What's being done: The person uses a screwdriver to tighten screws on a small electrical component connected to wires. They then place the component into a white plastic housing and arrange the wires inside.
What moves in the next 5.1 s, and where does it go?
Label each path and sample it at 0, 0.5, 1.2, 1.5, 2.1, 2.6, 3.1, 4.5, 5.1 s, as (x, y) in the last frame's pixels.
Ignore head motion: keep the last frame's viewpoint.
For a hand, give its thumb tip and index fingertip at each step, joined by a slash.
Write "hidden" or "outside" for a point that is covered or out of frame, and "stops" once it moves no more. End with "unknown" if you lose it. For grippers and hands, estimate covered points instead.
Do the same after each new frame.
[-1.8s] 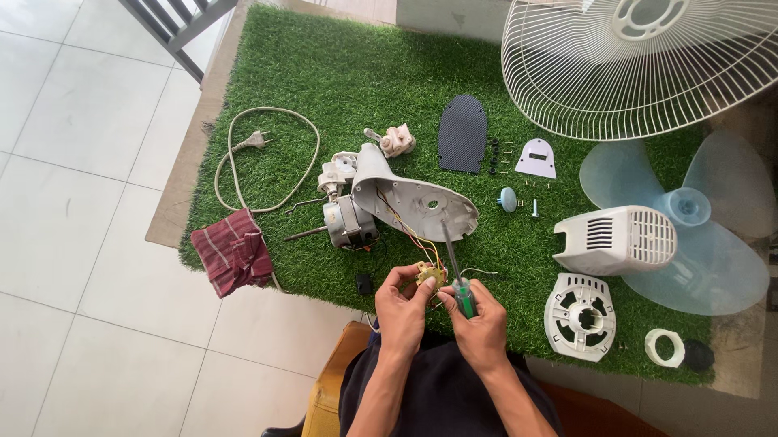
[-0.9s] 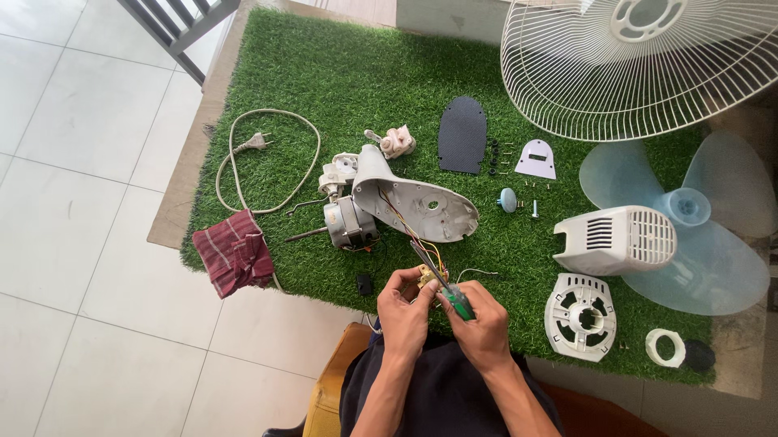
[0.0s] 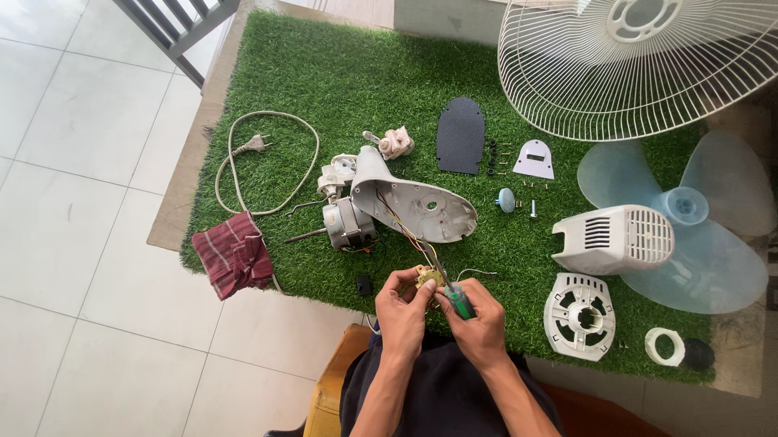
green-handled screwdriver: (447, 285) (450, 280) (478, 332) (471, 348) (469, 347) (475, 340) (470, 341) (472, 332) (468, 332)
right hand: (436, 296)/(441, 287) (435, 293)/(441, 287) (483, 360)/(478, 321) (475, 378)/(468, 338) (474, 373)/(468, 335) (481, 370)/(478, 328) (479, 347)/(469, 341) (481, 344)/(480, 333) (475, 350)/(482, 330)

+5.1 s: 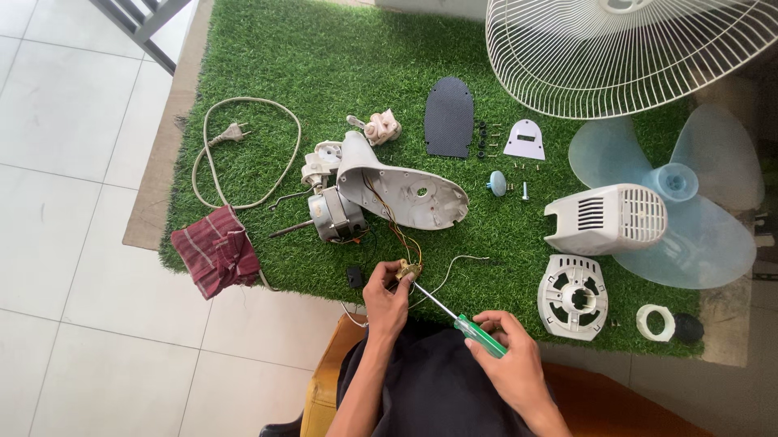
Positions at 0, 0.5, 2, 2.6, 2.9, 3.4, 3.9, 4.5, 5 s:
green-handled screwdriver: (461, 320) (460, 320) (500, 323) (500, 319) (499, 321) (488, 320) (493, 321) (495, 319) (462, 314)
left hand: (410, 274)/(402, 266) (409, 274)/(402, 265) (424, 276)/(413, 270) (425, 273)/(415, 267) (422, 274)/(411, 268) (418, 274)/(410, 269) (418, 282)/(410, 268) (416, 281)/(412, 266) (401, 257)/(414, 251)
right hand: (468, 338)/(475, 317) (472, 334)/(476, 317) (522, 343)/(536, 316) (524, 340)/(535, 323) (523, 347)/(529, 323) (511, 340)/(515, 325) (510, 336)/(521, 317) (516, 346)/(520, 314) (475, 342)/(481, 314)

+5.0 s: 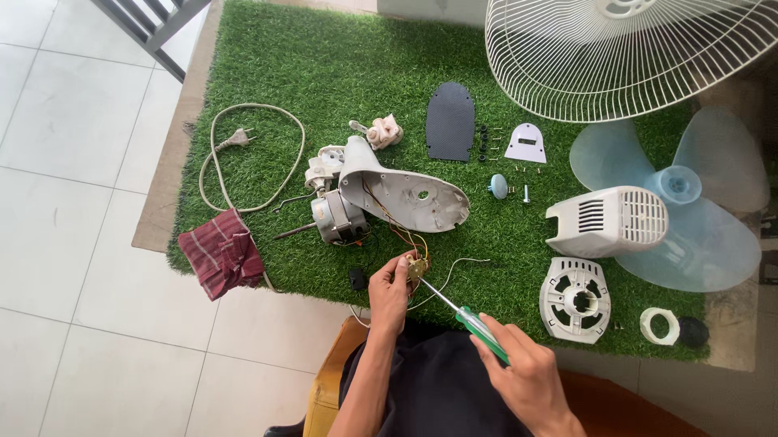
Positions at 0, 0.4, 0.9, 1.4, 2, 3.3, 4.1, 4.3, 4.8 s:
green-handled screwdriver: (463, 314) (462, 313) (464, 315) (454, 312) (462, 315) (447, 316) (463, 316) (458, 309) (454, 307)
right hand: (476, 343)/(482, 314) (474, 328)/(480, 315) (478, 342)/(482, 311) (464, 334)/(473, 311) (473, 333)/(478, 316) (452, 330)/(457, 318) (469, 338)/(480, 322) (465, 330)/(475, 309) (463, 331)/(473, 306)

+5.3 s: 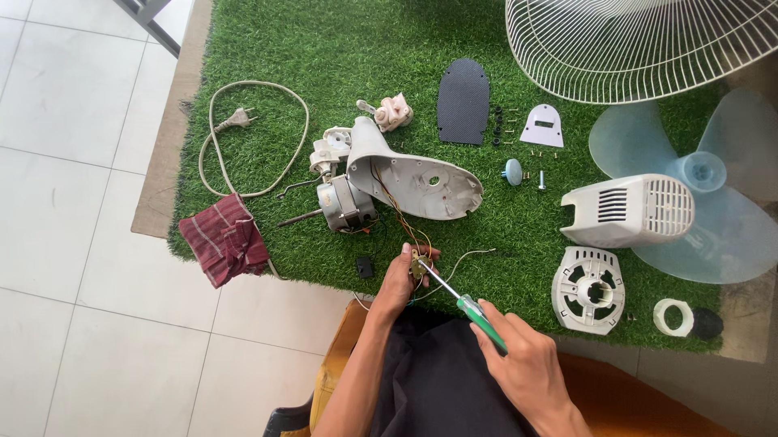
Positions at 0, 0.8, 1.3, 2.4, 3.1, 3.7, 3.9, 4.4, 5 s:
green-handled screwdriver: (463, 302) (476, 289) (483, 291) (474, 282) (482, 281) (481, 292) (479, 293) (464, 296) (456, 287)
left hand: (405, 242)/(437, 254) (414, 244)/(434, 263) (419, 245)/(435, 261) (416, 241)/(432, 261) (422, 243)/(431, 261) (410, 239)/(437, 252) stops
right hand: (476, 329)/(482, 299) (489, 303)/(488, 294) (506, 299)/(500, 306) (493, 315)/(480, 276) (495, 297)/(488, 282) (494, 315)/(494, 287) (489, 307)/(495, 291) (481, 321)/(475, 281) (471, 308)/(465, 277)

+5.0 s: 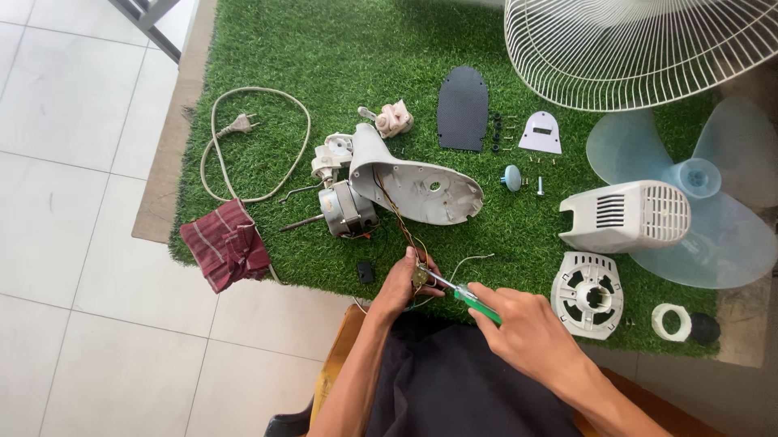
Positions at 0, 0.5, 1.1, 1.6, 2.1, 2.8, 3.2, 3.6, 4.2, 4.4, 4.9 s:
green-handled screwdriver: (461, 291) (467, 287) (524, 273) (505, 258) (514, 282) (514, 282) (514, 282) (527, 266) (526, 261) (525, 261) (524, 252)
small yellowish switch with wires: (419, 276) (423, 274) (414, 277) (394, 256) (385, 211) (424, 196) (429, 194) (434, 203) stops
white power cord with plug: (226, 178) (226, 178) (226, 178) (226, 178) (226, 178) (250, 227) (252, 230) (255, 234) stops
left hand: (409, 246)/(432, 265) (412, 247)/(433, 266) (410, 269)/(421, 257) (400, 254)/(403, 230) (377, 204)/(375, 180) (413, 205)/(412, 195) (415, 206)/(410, 197) (419, 283)/(421, 269) (472, 340)/(469, 326) (471, 339)/(464, 329) (413, 308)/(414, 300)
right hand: (474, 313)/(468, 281) (477, 299)/(475, 281) (527, 298)/(529, 275) (503, 297)/(519, 262) (395, 311)/(400, 258) (477, 238)/(469, 228) (478, 260)/(479, 236) (510, 273)/(506, 253) (505, 288)/(517, 259) (503, 279)/(515, 252) (496, 260)/(497, 242)

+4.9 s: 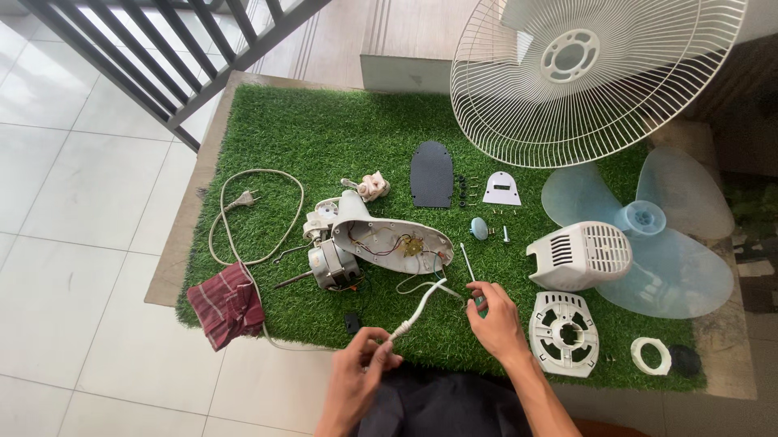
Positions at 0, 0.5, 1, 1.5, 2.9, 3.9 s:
green-handled screwdriver: (474, 284) (484, 327) stops
white plastic fan neck housing: (389, 240) (389, 243) (397, 224) (398, 226) (378, 237) (357, 261)
white power cord with plug: (254, 283) (251, 286) (254, 290) (252, 288) (273, 298) (280, 285)
left hand: (389, 345)/(390, 338) (410, 334)/(407, 320) (406, 331)/(401, 319) (396, 256)/(380, 243) (357, 254)/(386, 245) (324, 265)/(348, 254)
right hand: (470, 303)/(470, 286) (449, 256)/(450, 234) (441, 261)/(433, 259) (436, 275)/(432, 271) (476, 331)/(464, 306) (505, 307)/(488, 288)

